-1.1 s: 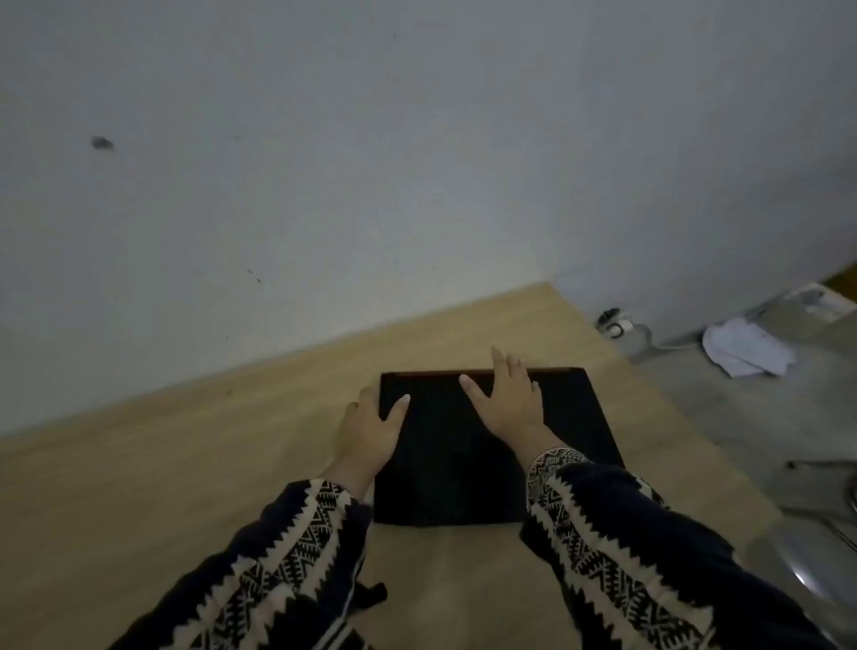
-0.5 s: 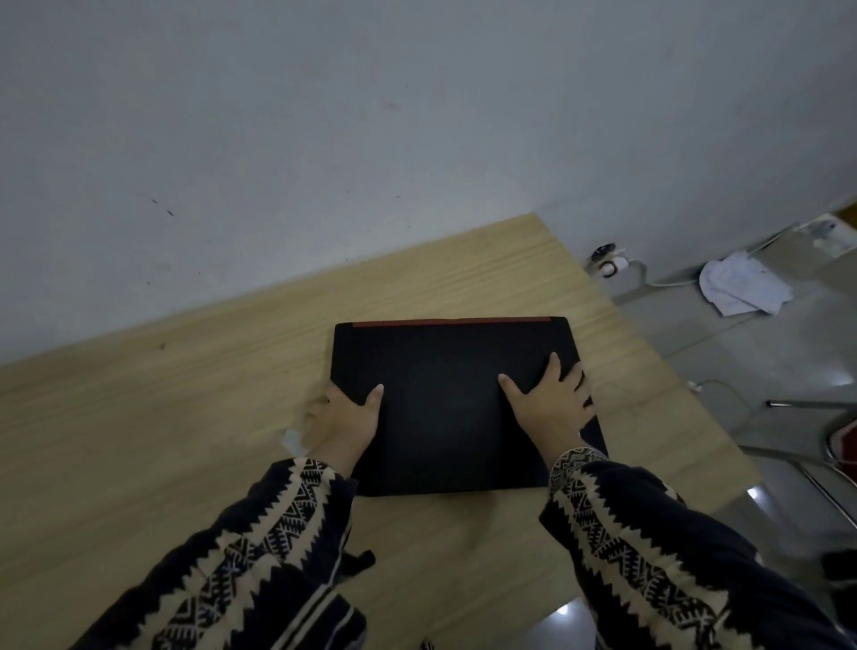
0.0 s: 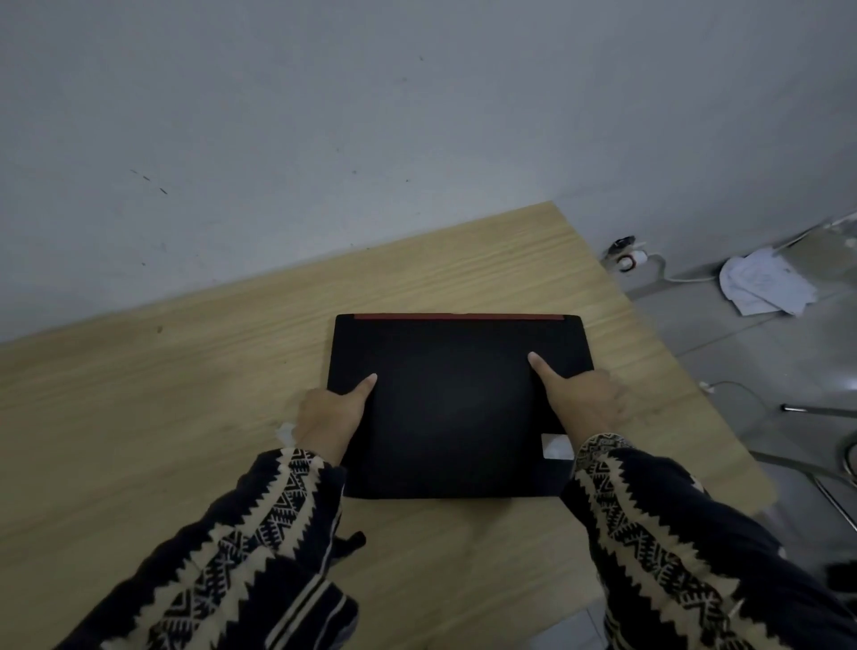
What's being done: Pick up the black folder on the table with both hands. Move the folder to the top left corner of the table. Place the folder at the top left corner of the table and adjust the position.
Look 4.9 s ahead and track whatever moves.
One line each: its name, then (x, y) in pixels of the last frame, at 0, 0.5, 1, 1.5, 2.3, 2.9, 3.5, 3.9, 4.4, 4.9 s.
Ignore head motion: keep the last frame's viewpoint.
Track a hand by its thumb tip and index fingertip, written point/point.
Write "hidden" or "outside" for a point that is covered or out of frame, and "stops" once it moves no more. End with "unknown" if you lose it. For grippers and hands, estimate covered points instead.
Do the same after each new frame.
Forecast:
black laptop with red strip (the folder): (461, 403) (460, 402) (419, 402) (388, 384) (281, 404) (2, 448) outside outside outside outside
left hand: (377, 374)/(344, 407) (372, 365)/(343, 401) (313, 359)/(301, 403) (279, 348)/(263, 388) (102, 401)/(113, 439) outside outside outside outside outside
right hand: (529, 351)/(569, 399) (554, 370)/(599, 402) (533, 366)/(533, 398) (512, 365)/(508, 399) (434, 341)/(435, 386) (179, 354)/(198, 396) (65, 392)/(98, 434) (91, 376)/(116, 415) (64, 379)/(93, 405) (67, 391)/(96, 403)

